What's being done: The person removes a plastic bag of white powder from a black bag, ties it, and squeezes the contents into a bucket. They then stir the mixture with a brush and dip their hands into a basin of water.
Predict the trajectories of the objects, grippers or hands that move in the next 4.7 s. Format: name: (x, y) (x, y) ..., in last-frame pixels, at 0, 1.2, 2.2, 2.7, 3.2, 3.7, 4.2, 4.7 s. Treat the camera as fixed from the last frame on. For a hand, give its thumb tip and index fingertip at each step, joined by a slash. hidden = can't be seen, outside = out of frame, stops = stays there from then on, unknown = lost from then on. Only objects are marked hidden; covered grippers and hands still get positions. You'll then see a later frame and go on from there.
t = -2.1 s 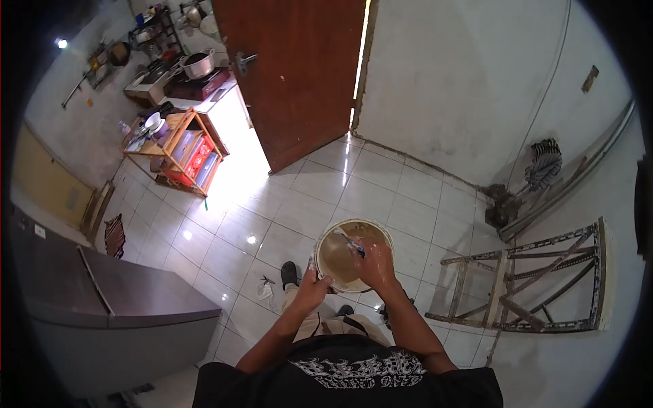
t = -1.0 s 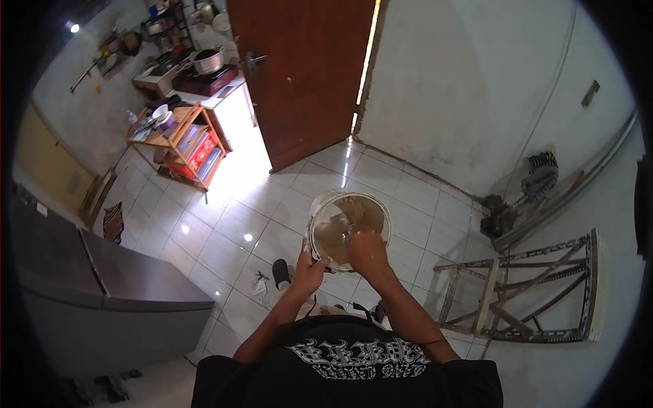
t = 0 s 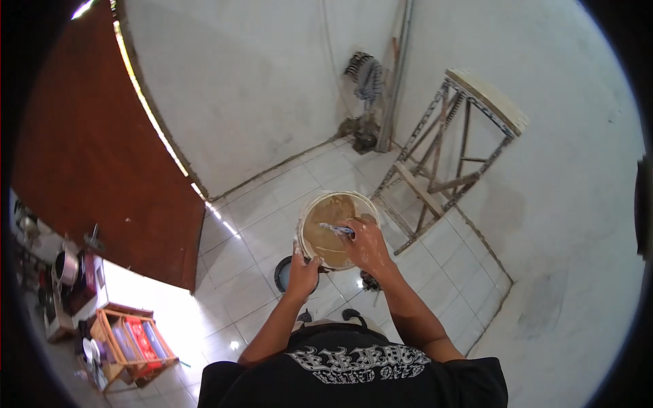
white plastic bucket: (338, 230) (330, 201) (336, 232) (336, 231) (342, 235) (334, 233) (334, 239) (323, 232)
blue-handled brush: (338, 230) (326, 234) (335, 235) (321, 243) (336, 221) (337, 226) (328, 239) (323, 224)
left hand: (317, 259)/(306, 236) (299, 232)/(295, 202) (307, 259)/(302, 228) (310, 256)/(305, 227) (312, 256)/(308, 228) (309, 258)/(303, 231) (308, 262)/(303, 234) (296, 259)/(291, 233)
right hand: (340, 237)/(342, 225) (348, 257)/(371, 229) (327, 242)/(335, 241) (323, 246)/(324, 240) (332, 225)/(336, 217) (333, 236)/(340, 233) (322, 236)/(327, 242) (317, 224)/(320, 220)

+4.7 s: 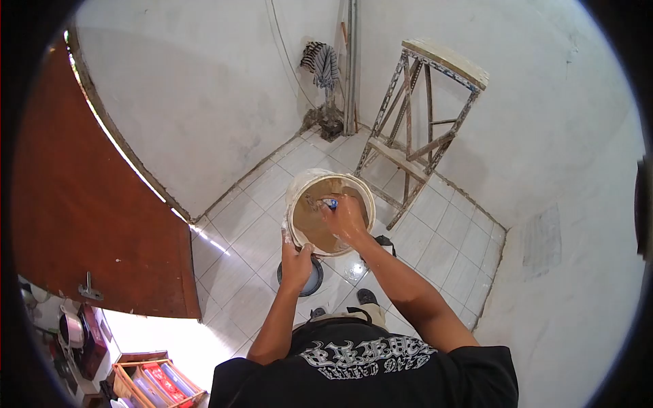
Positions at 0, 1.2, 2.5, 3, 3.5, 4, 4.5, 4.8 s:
white plastic bucket: (330, 212) (218, 268) (246, 244) (288, 227) (316, 229) (321, 228) (315, 238) (313, 229)
blue-handled brush: (326, 204) (216, 286) (233, 260) (287, 216) (313, 224) (310, 244) (315, 225) (304, 236)
left hand: (310, 246)/(297, 221) (223, 305)/(200, 289) (244, 282)/(224, 262) (276, 261)/(256, 239) (296, 263)/(276, 232) (303, 263)/(285, 235) (299, 270)/(285, 245) (298, 271)/(277, 240)
right hand: (321, 205)/(323, 202) (224, 287)/(219, 282) (239, 262)/(233, 255) (286, 221)/(284, 213) (315, 232)/(308, 223) (314, 252)/(307, 242) (314, 232)/(307, 220) (309, 242)/(301, 229)

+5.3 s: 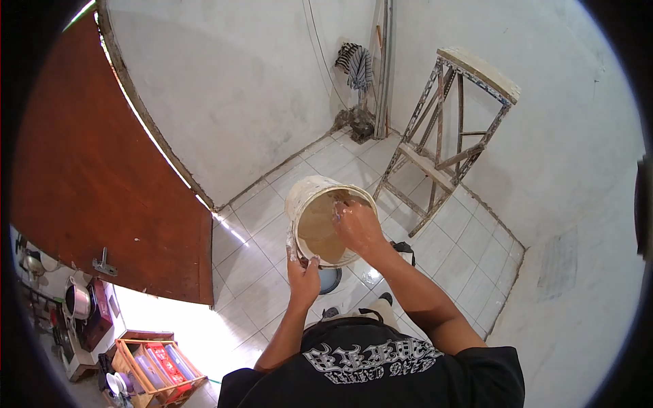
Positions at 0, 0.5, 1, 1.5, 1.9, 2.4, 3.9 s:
white plastic bucket: (333, 221) (336, 219) (341, 215) (343, 212) (346, 208) (348, 210) (365, 211)
blue-handled brush: (338, 211) (338, 216) (330, 197) (320, 205) (330, 201) (340, 197) (339, 195)
left hand: (316, 258)/(298, 232) (320, 259)/(302, 228) (321, 248)/(305, 219) (323, 246)/(307, 218) (325, 245)/(307, 215) (325, 246)/(306, 212) (342, 240)/(329, 207)
right hand: (333, 218)/(337, 211) (329, 215)/(327, 213) (328, 202)/(329, 197) (326, 218)/(325, 213) (333, 210)/(333, 205) (340, 202)/(338, 197) (343, 208)/(344, 204)

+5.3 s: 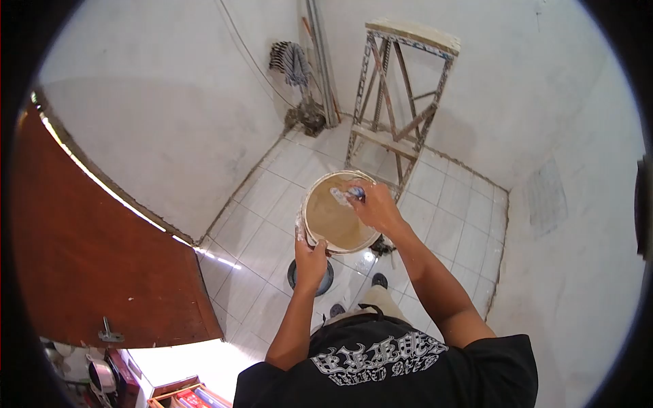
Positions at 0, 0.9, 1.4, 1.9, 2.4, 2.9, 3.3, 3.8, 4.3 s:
white plastic bucket: (342, 211) (367, 242) (365, 241) (359, 240) (356, 244) stops
blue-handled brush: (347, 194) (379, 235) (371, 234) (364, 234) (360, 240) hidden hidden hidden hidden
clear plastic bag of white powder: (390, 236) (390, 236) (390, 236) (390, 232) (392, 237) (394, 237) (366, 254) (362, 266) (362, 268)
left hand: (324, 244)/(303, 213) (356, 251)/(348, 241) (362, 249)/(354, 244) (356, 246)/(348, 241) (354, 260)/(343, 254) (381, 252)/(373, 242) (373, 258)/(367, 253) (361, 258)/(362, 263) (356, 260)/(360, 268)
right hand: (348, 198)/(348, 188) (405, 233)/(405, 230) (395, 235)/(395, 236) (384, 234)/(383, 232) (394, 236)/(394, 234) (394, 241)/(395, 240) (366, 245)/(368, 245) (359, 252)/(358, 253) (358, 252)/(357, 254)

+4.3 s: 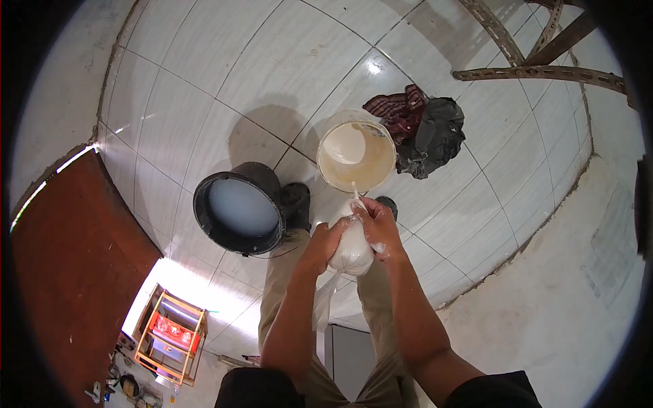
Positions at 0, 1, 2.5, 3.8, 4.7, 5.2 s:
clear plastic bag of white powder: (351, 246) (354, 238) stops
left hand: (344, 220)/(349, 230) (347, 206)/(349, 221) (344, 206)/(345, 211) (349, 202)/(352, 210) (348, 204)/(347, 212) (350, 208)/(347, 213)
right hand: (353, 206)/(348, 204) (358, 196)/(356, 193) (358, 188)/(354, 188) stops

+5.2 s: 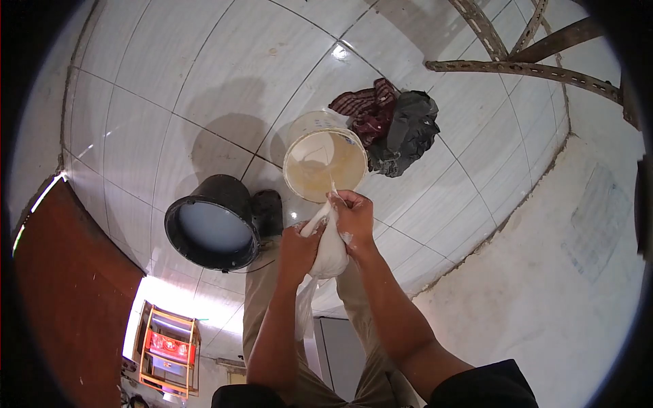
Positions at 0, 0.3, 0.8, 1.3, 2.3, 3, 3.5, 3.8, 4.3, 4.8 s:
clear plastic bag of white powder: (329, 248) (328, 249) (326, 249) (325, 237) (344, 210) (427, 181) (421, 134) (417, 129) stops
left hand: (324, 224)/(321, 227) (324, 227)/(317, 231) (325, 231)/(318, 225) (330, 236)/(322, 214) (325, 218)/(308, 207) (327, 210)/(302, 203) (317, 204)/(299, 195) stops
right hand: (330, 196)/(327, 199) (333, 193)/(328, 195) (333, 188)/(328, 187) (329, 191)/(324, 188) (349, 196)/(343, 197) (455, 183)/(449, 180) (439, 143)/(433, 139) (399, 129)/(399, 123) (367, 142)/(377, 122) (367, 147)/(371, 129)

